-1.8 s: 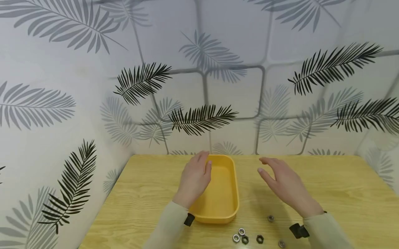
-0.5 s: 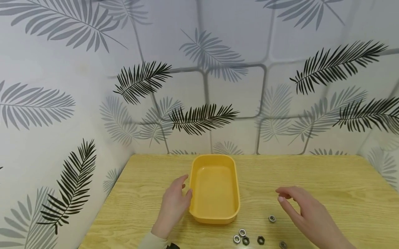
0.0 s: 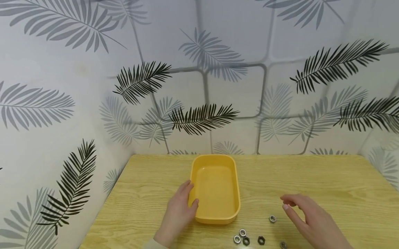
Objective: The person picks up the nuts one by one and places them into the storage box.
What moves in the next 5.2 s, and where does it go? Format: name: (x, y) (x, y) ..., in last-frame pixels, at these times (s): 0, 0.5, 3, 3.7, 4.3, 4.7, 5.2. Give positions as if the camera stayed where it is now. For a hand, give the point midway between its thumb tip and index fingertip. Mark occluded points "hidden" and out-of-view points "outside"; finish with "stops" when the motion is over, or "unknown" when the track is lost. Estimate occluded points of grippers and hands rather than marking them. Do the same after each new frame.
small silver hex nut: (284, 245) (284, 245) hidden (286, 238) (286, 224) (282, 213) (275, 200)
right hand: (274, 195) (274, 201) (277, 243) (279, 232) (278, 219) (276, 209) (269, 196)

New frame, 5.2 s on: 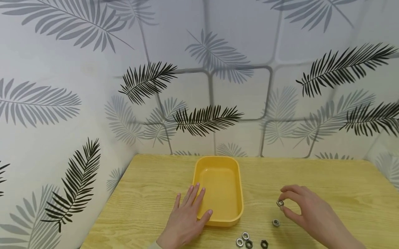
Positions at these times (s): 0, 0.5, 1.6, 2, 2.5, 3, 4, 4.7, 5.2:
small silver hex nut: (280, 203) (277, 195) (259, 178) (254, 175) (247, 174) (239, 176) (228, 180) (219, 185) (213, 190)
right hand: (274, 199) (271, 192) (256, 175) (251, 173) (245, 172) (237, 172) (227, 177) (219, 181) (214, 185)

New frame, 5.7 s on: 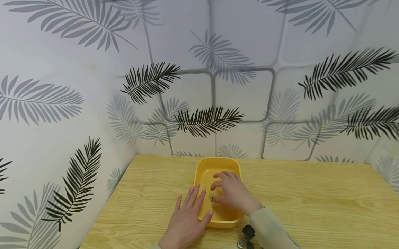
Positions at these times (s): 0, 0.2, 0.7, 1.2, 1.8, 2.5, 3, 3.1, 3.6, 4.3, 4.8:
right hand: (212, 189) (214, 188) (220, 187) (228, 187) (244, 190) (261, 204) (265, 216) (266, 218) (263, 229) (259, 239) (259, 241)

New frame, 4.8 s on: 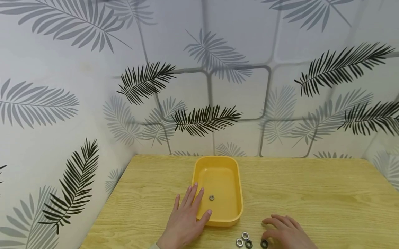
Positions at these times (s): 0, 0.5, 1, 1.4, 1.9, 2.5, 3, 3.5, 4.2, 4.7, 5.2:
black hex nut: (264, 243) (264, 244) (268, 241) (269, 236) (269, 228) (267, 219) (264, 213) (259, 204) (252, 191) (248, 184) (242, 179)
right hand: (257, 239) (259, 236) (263, 234) (264, 229) (265, 222) (263, 214) (260, 208) (255, 199) (250, 187) (246, 181) (242, 176)

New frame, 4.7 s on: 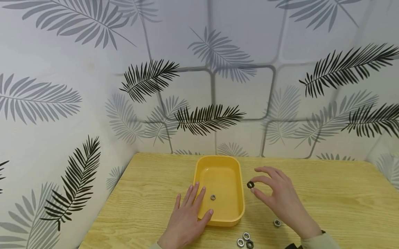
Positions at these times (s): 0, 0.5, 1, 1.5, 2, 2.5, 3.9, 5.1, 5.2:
black hex nut: (251, 185) (244, 179) (237, 177) (230, 178) (224, 178) (218, 178) (218, 190) stops
right hand: (249, 181) (244, 176) (237, 174) (230, 174) (224, 174) (218, 175) (217, 178) (230, 182) (232, 183)

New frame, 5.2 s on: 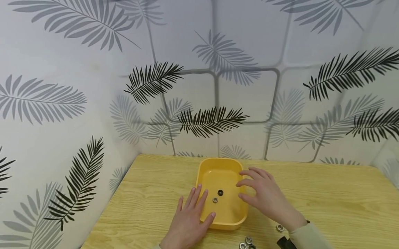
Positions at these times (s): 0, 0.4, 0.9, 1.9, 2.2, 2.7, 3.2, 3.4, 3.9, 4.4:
right hand: (235, 186) (242, 186) (253, 188) (268, 199) (271, 204) (274, 213) (272, 223) stops

